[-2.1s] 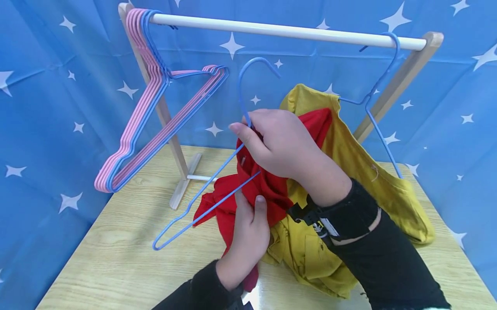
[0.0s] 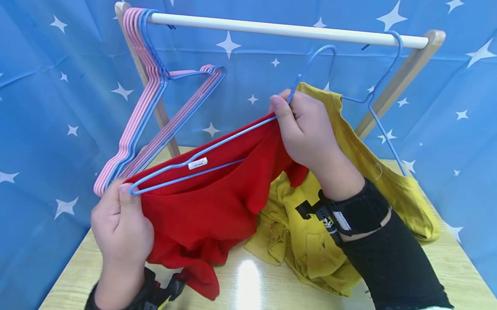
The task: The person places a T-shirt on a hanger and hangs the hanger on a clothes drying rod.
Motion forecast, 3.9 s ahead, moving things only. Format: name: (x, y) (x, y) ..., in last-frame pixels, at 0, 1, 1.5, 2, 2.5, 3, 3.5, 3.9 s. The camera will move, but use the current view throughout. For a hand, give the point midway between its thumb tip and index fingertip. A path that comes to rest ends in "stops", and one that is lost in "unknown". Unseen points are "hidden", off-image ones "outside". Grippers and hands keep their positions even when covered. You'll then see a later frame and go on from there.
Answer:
blue plastic hanger: (273, 122) (240, 153) (226, 155) (200, 146) (197, 144) (220, 135) (227, 136) (226, 134)
red T-shirt: (214, 202) (226, 205) (221, 207) (213, 201) (207, 200) (212, 201) (213, 206) (211, 206)
left hand: (142, 187) (186, 195) (182, 193) (148, 182) (141, 181) (142, 195) (148, 198) (148, 200)
right hand: (272, 109) (239, 144) (231, 149) (261, 140) (263, 139) (269, 129) stops

